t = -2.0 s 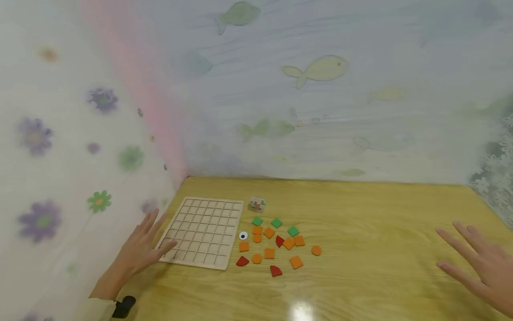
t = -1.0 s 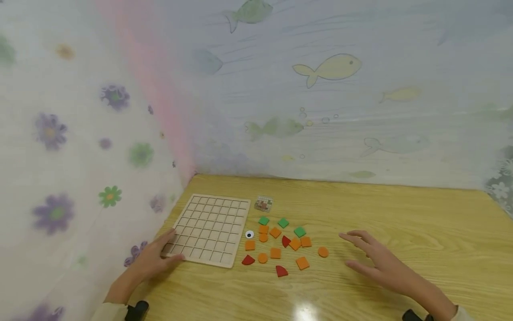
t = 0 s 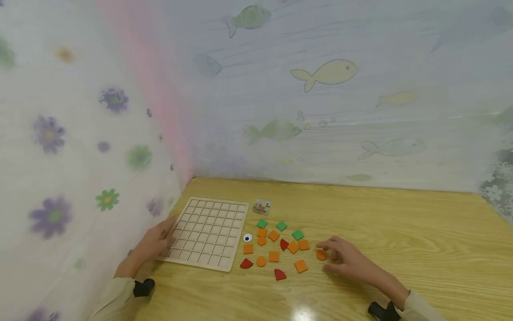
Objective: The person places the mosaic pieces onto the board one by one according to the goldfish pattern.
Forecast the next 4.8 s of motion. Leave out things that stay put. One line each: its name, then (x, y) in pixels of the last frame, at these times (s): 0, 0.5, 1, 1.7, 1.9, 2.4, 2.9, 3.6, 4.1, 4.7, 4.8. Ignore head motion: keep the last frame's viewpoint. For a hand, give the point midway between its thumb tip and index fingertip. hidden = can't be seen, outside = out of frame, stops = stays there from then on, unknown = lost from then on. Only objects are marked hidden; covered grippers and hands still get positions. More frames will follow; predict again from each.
orange round mosaic piece: (321, 255) (320, 256) (319, 258) (315, 252) (306, 247) (270, 233) (237, 227) (197, 224) (191, 220) (185, 217) (186, 217)
right hand: (316, 256) (312, 258) (314, 258) (309, 253) (301, 247) (266, 233) (232, 227) (193, 225) (186, 222) stops

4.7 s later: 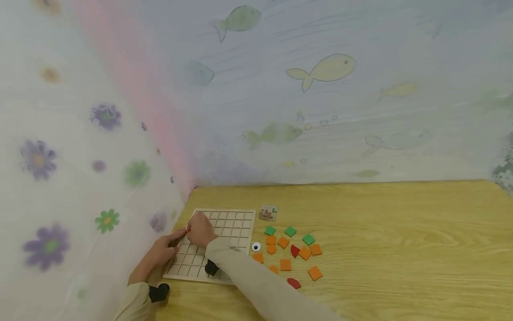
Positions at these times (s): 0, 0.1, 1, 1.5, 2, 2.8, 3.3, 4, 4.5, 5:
orange round mosaic piece: (271, 249) (271, 249) (271, 249) (271, 249) (271, 249) (271, 249) (271, 250) (270, 251) (258, 239) (238, 239)
right hand: (188, 234) (188, 233) (209, 229) (238, 229) (271, 236) (269, 255) (266, 253) (267, 254) (254, 241) (234, 240)

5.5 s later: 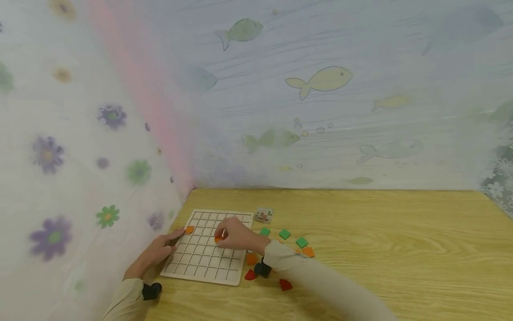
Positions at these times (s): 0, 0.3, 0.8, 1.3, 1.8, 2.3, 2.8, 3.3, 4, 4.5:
orange round mosaic piece: (219, 240) (208, 244) (193, 245) (179, 246) stops
right hand: (214, 241) (204, 246) (188, 245) (181, 249) (179, 250) (181, 247) (208, 237) (235, 241) (259, 268) (259, 276)

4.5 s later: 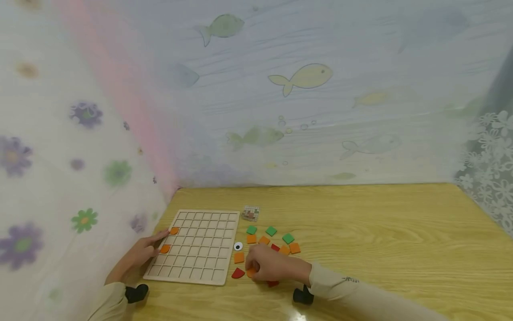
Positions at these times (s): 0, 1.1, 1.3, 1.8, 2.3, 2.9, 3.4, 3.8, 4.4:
orange round mosaic piece: (251, 272) (235, 266) (226, 265) (203, 259) (188, 254) (172, 256) (168, 260) stops
right hand: (246, 274) (232, 269) (222, 267) (199, 263) (183, 257) (168, 259) stops

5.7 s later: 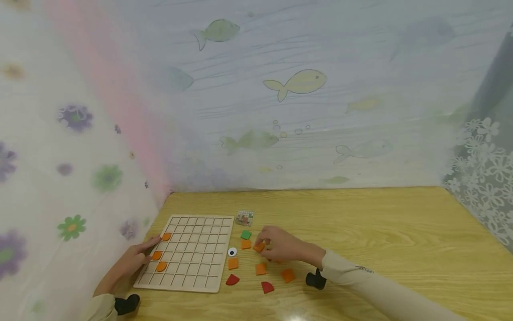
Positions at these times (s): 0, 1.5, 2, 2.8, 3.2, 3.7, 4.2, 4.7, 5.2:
red quarter-circle mosaic piece: hidden (266, 255) (265, 257) (254, 251) (240, 246) (221, 240) (200, 239) (188, 237) (184, 239)
right hand: (256, 251) (261, 258) (262, 259) (252, 253) (238, 248) (219, 243) (198, 243) (189, 241) (186, 241)

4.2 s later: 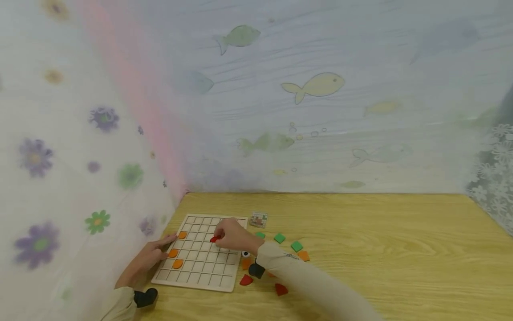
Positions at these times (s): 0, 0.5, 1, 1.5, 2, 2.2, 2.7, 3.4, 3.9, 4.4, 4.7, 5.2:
red quarter-circle mosaic piece: (214, 239) (202, 236) stops
right hand: (213, 242) (203, 240) (201, 240) (203, 239) (216, 230) (225, 229) (244, 232) (273, 249) (294, 258) (303, 264) stops

